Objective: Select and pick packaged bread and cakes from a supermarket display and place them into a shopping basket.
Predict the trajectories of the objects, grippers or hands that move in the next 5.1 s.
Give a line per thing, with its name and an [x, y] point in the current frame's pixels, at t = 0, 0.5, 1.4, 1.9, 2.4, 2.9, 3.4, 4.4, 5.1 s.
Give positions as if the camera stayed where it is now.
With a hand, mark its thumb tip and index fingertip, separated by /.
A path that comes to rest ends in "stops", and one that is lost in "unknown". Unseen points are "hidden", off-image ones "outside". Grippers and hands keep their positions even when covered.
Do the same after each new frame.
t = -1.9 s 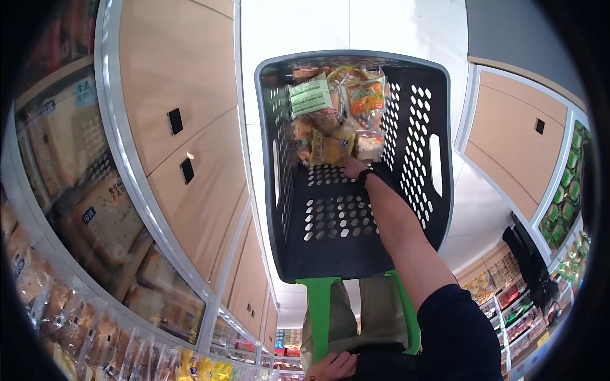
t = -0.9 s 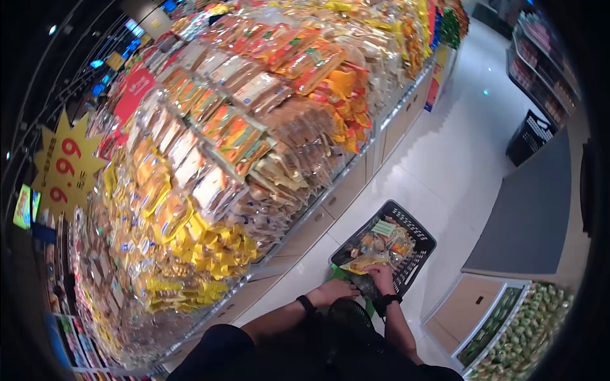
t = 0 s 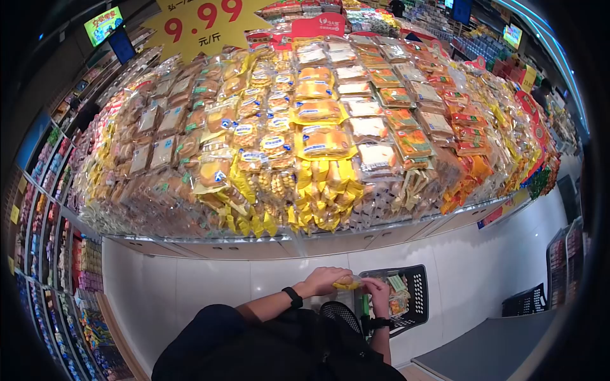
black shopping basket with green handle: [393, 300] [374, 302] [367, 303] [364, 307] [361, 307] [353, 305] [356, 298] [387, 295] [409, 285]
yellow packet of round cake: [348, 283] [245, 222] [217, 150] [219, 150] [215, 149] [216, 147] [216, 142] hidden hidden
left hand: [336, 283]/[350, 272] [204, 214]/[209, 197] [220, 163]/[219, 141] [227, 164]/[226, 143] [221, 175]/[215, 154] [218, 170]/[214, 150] [275, 273]/[282, 267] [357, 309]/[357, 308] [392, 293]/[392, 293]
right hand: [373, 283]/[371, 279] [344, 305]/[354, 306] [328, 304]/[338, 306] [324, 309]/[334, 311] [322, 308]/[332, 308] [312, 316]/[323, 316] [322, 325]/[328, 328] [359, 316]/[361, 317] [393, 297]/[393, 297]

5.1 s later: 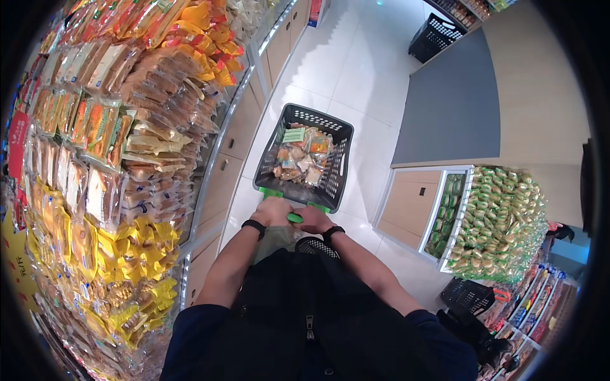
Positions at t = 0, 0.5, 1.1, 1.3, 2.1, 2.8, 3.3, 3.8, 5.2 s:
black shopping basket with green handle: [305, 159] [304, 147] [303, 136] [302, 134] [302, 132] [302, 132] [306, 134] [321, 123] [318, 130]
clear packet of white toast with orange corner: [313, 175] [313, 175] [313, 175] [311, 176] [308, 175] [306, 172] [298, 160] [322, 127] [127, 176]
left hand: [286, 217]/[287, 213] [284, 204]/[285, 198] [286, 184]/[285, 182] [286, 182]/[288, 178] [288, 173]/[286, 169] [288, 173]/[287, 169] [288, 179]/[292, 176] [309, 165]/[305, 155] [97, 260]/[79, 258]
right hand: [291, 220]/[294, 215] [298, 210]/[293, 197] [302, 157]/[305, 154] [308, 153]/[310, 146] [303, 152]/[304, 148] [302, 150]/[305, 146] [306, 133]/[309, 135] [341, 111]/[335, 109] [101, 189]/[113, 182]

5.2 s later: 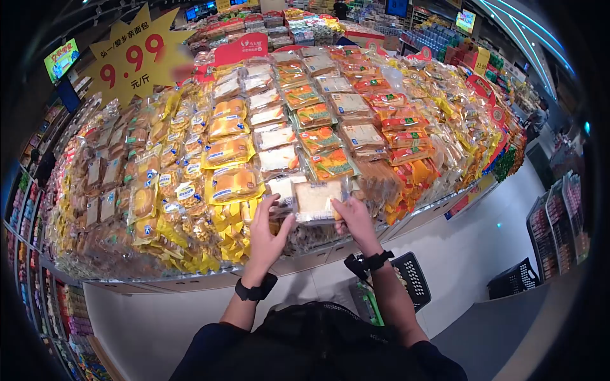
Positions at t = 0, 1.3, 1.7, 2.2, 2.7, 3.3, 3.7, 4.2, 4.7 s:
black shopping basket with green handle: [393, 288] [393, 288] [393, 288] [393, 288] [395, 286] [400, 278] [401, 273] [397, 272] [396, 273]
clear packet of white toast with orange corner: [317, 200] [284, 179] [289, 183] stops
left hand: [292, 214]/[278, 195] [273, 195]/[276, 185] [286, 200]/[282, 189] [346, 227]/[351, 217] [386, 300]/[386, 295] [389, 292]/[388, 290] [389, 285]/[391, 282] stops
right hand: [335, 198]/[338, 203] [301, 181]/[304, 170] [339, 210]/[337, 197] [404, 293]/[403, 292] [390, 317]/[390, 316] [414, 289]/[410, 290] [379, 288]/[378, 291] [381, 286]/[387, 284] [378, 287]/[381, 288]

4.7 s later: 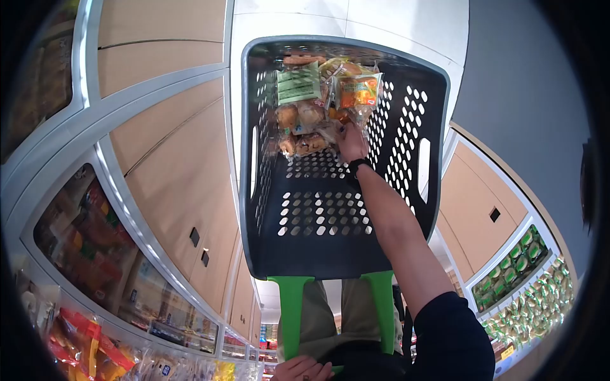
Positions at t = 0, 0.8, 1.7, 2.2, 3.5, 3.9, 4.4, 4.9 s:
black shopping basket with green handle: [341, 160] [382, 156] [382, 156] [382, 156] [395, 161] [389, 168] [375, 201] [354, 210]
clear packet of white toast with orange corner: [333, 131] [429, 341] outside outside outside stops
left hand: [325, 366]/[328, 364] outside unknown
right hand: [338, 134]/[345, 126] outside unknown

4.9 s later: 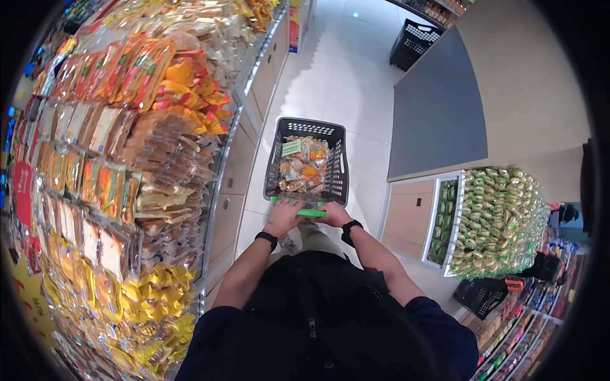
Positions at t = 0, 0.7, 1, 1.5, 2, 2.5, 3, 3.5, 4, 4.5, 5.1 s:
black shopping basket with green handle: [307, 163] [332, 127] [317, 114] [303, 103] [306, 100] [302, 134] [300, 136] [304, 108] [322, 81] [319, 102] [304, 160]
sliced bread packet with blue label: [295, 165] [295, 165] [295, 165] [295, 165] [295, 165] [295, 165] [293, 156] [295, 158] [291, 114] [268, 152] [236, 237]
left hand: [302, 215]/[300, 205] [315, 174]/[316, 172] [306, 162]/[308, 158] [304, 160]/[311, 153] [313, 145]/[302, 151] [294, 171]/[295, 169] [290, 165]/[294, 164] [305, 146]/[295, 147] [292, 94]/[279, 89] [269, 134]/[257, 131] [208, 269]/[210, 260]
right hand: [313, 219]/[318, 213] [332, 177]/[336, 175] [322, 169]/[326, 165] [312, 135]/[309, 133] [306, 134]/[309, 138] [296, 147]/[300, 147] [291, 145]/[294, 147] [298, 136]/[301, 141] [314, 92]/[309, 94] [311, 138]/[308, 135] [311, 183]/[312, 178]

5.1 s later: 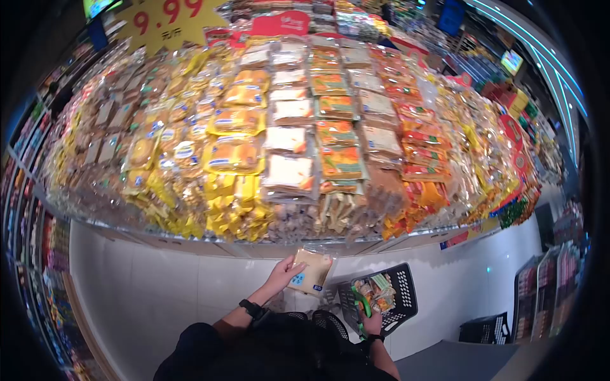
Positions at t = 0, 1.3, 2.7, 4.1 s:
black shopping basket with green handle: [379, 300] [290, 339] [124, 293] [224, 334]
sliced bread packet with blue label: [311, 271] [145, 276] [111, 106] [78, 128]
left hand: [305, 262]/[309, 261] [134, 265]/[139, 260] [104, 108]/[104, 98] [148, 298]/[155, 296]
right hand: [363, 313]/[366, 312] [271, 334]/[279, 329] [132, 246]/[135, 244] [211, 337]/[215, 339]

